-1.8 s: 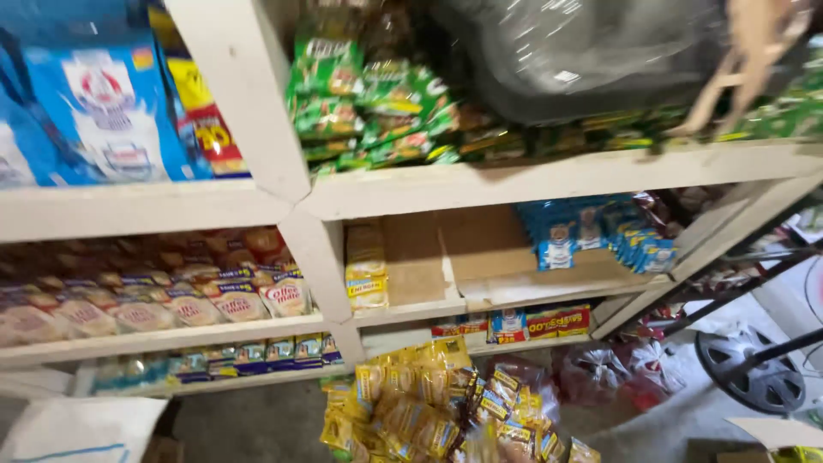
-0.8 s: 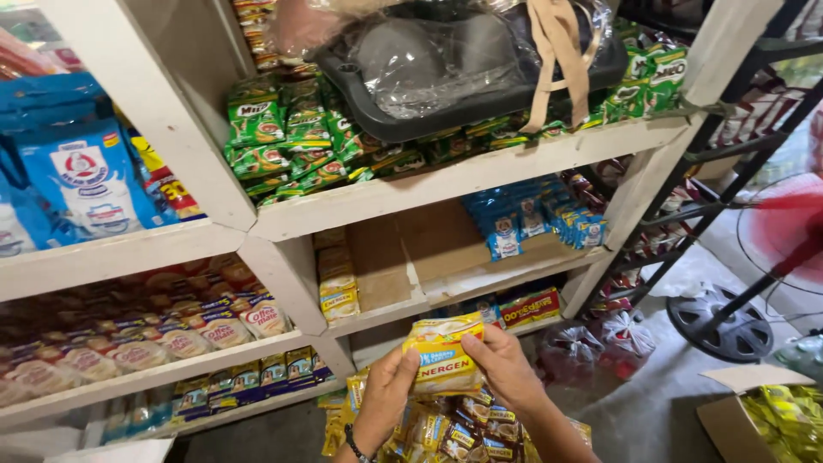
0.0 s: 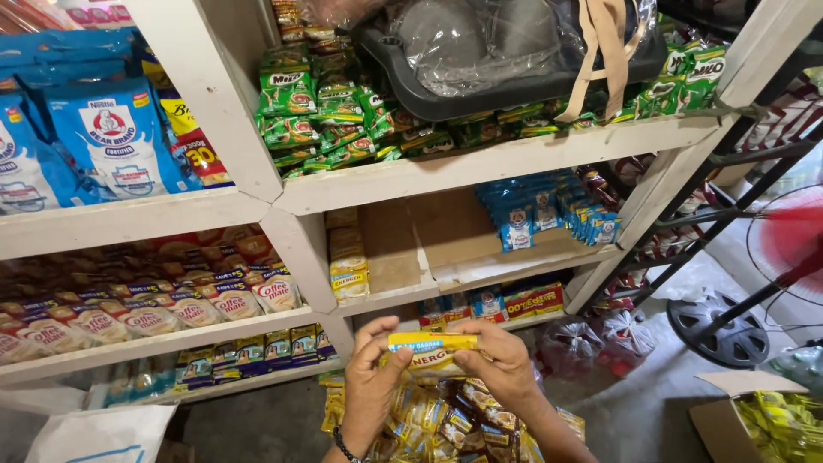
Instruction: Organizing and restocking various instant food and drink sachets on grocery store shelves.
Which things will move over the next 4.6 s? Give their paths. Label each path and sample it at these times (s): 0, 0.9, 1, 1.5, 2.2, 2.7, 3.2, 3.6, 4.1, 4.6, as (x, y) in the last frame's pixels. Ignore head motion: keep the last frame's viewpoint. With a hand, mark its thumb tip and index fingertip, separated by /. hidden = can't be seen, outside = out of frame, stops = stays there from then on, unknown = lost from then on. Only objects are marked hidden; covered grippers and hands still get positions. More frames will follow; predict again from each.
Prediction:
yellow Energen twin sachet pack: (432, 352) (428, 362) (429, 364) (423, 355) (431, 358) (441, 360) (441, 364) (430, 367) (429, 364) (437, 389)
left hand: (408, 349)/(405, 340) (410, 353)/(411, 352) (400, 349)/(403, 347) (386, 339)/(418, 340) (396, 344)/(406, 338) (419, 353)/(416, 334) (441, 361)/(435, 333) (426, 356)/(420, 331) (424, 352)/(416, 331) (431, 363)/(422, 339)
right hand: (456, 360)/(450, 345) (448, 337)/(443, 336) (443, 343)/(440, 337) (453, 337)/(451, 327) (467, 330)/(447, 321) (477, 333)/(461, 333) (466, 340)/(456, 334) (454, 354)/(461, 341) (453, 355)/(460, 327) (446, 373)/(427, 363)

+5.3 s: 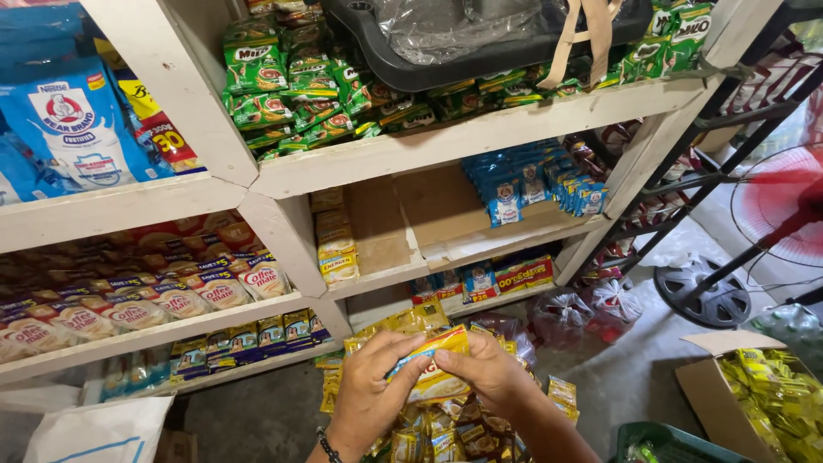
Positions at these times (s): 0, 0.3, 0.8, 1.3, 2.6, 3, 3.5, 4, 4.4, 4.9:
yellow Energen twin sachet pack: (433, 367) (437, 360) (432, 365) (439, 362) (449, 349) (439, 353) (430, 407) (418, 384) (410, 360) (408, 360)
left hand: (427, 362)/(423, 339) (426, 359)/(422, 349) (419, 353)/(414, 350) (431, 345)/(425, 342) (415, 347)/(401, 319) (400, 330)/(412, 332) (419, 374)/(397, 355) (393, 367)/(408, 377) (380, 346)/(387, 351) (391, 356)/(389, 358)
right hand: (442, 356)/(423, 350) (436, 358)/(427, 357) (447, 347)/(451, 340) (449, 342)/(455, 318) (495, 318)/(483, 310) (480, 315)/(464, 311) (440, 383)/(422, 385) (438, 371)/(425, 365) (427, 364)/(415, 355) (434, 360)/(418, 363)

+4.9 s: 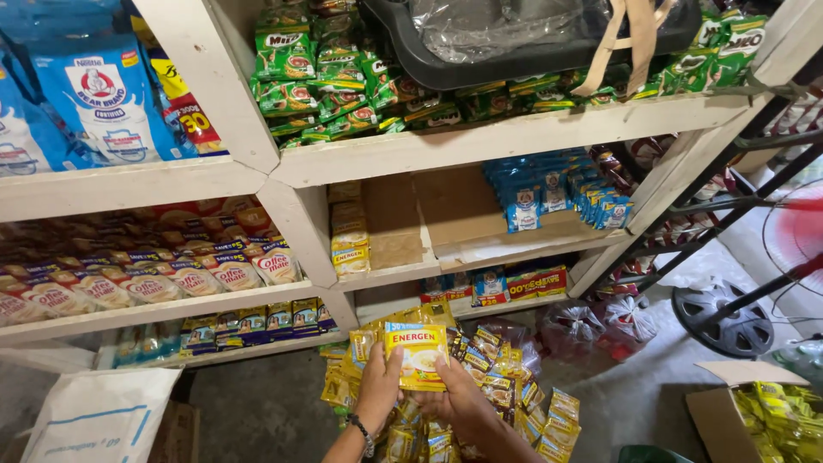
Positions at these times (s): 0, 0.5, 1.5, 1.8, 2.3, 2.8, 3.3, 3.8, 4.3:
yellow Energen twin sachet pack: (417, 355) (433, 334) (455, 333) (456, 329) (441, 330) (451, 340) (446, 338) (439, 332) (437, 353)
left hand: (400, 348)/(398, 351) (421, 353)/(410, 323) (419, 345)/(423, 329) (421, 349)/(421, 338) (424, 350)/(419, 322) (440, 353)/(433, 331) (432, 345)/(430, 333) (433, 363)/(421, 326) (415, 369)/(421, 337)
right hand: (443, 357)/(426, 358) (448, 354)/(431, 342) (468, 346)/(436, 328) (468, 341)/(442, 327) (462, 339)/(425, 330) (461, 358)/(430, 340) (454, 358)/(427, 332) (461, 348)/(439, 323) (480, 340)/(476, 318)

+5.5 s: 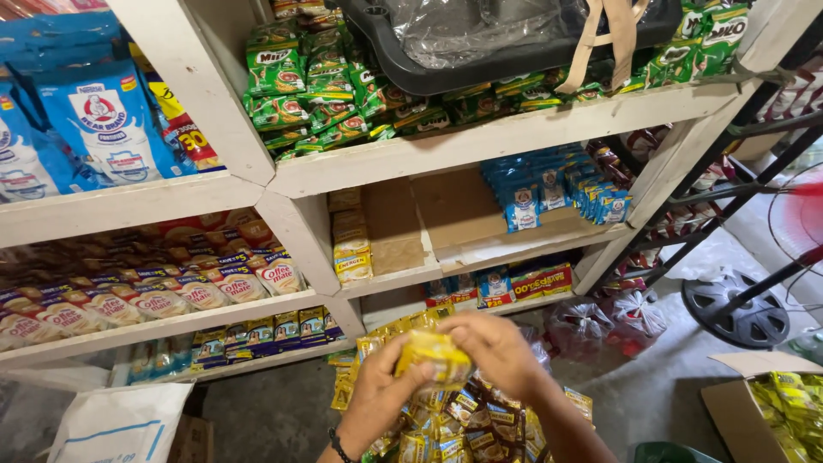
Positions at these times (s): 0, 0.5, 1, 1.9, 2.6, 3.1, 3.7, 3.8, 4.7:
yellow Energen twin sachet pack: (433, 358) (441, 375) (439, 382) (413, 385) (438, 318) (444, 234) (438, 223) (441, 218) (418, 303)
left hand: (437, 375)/(435, 349) (409, 353)/(408, 332) (417, 353)/(423, 355) (406, 354)/(400, 354) (408, 323)/(423, 314) (398, 242)/(424, 239) (391, 234)/(414, 232) (390, 235)/(415, 232) (392, 321)/(404, 318)
right hand: (452, 342)/(442, 340) (448, 340)/(439, 322) (453, 338)/(439, 334) (433, 359)/(420, 359) (463, 290)/(454, 284) (483, 250)/(463, 245) (479, 246)/(463, 225) (482, 244)/(467, 223) (449, 316)/(441, 309)

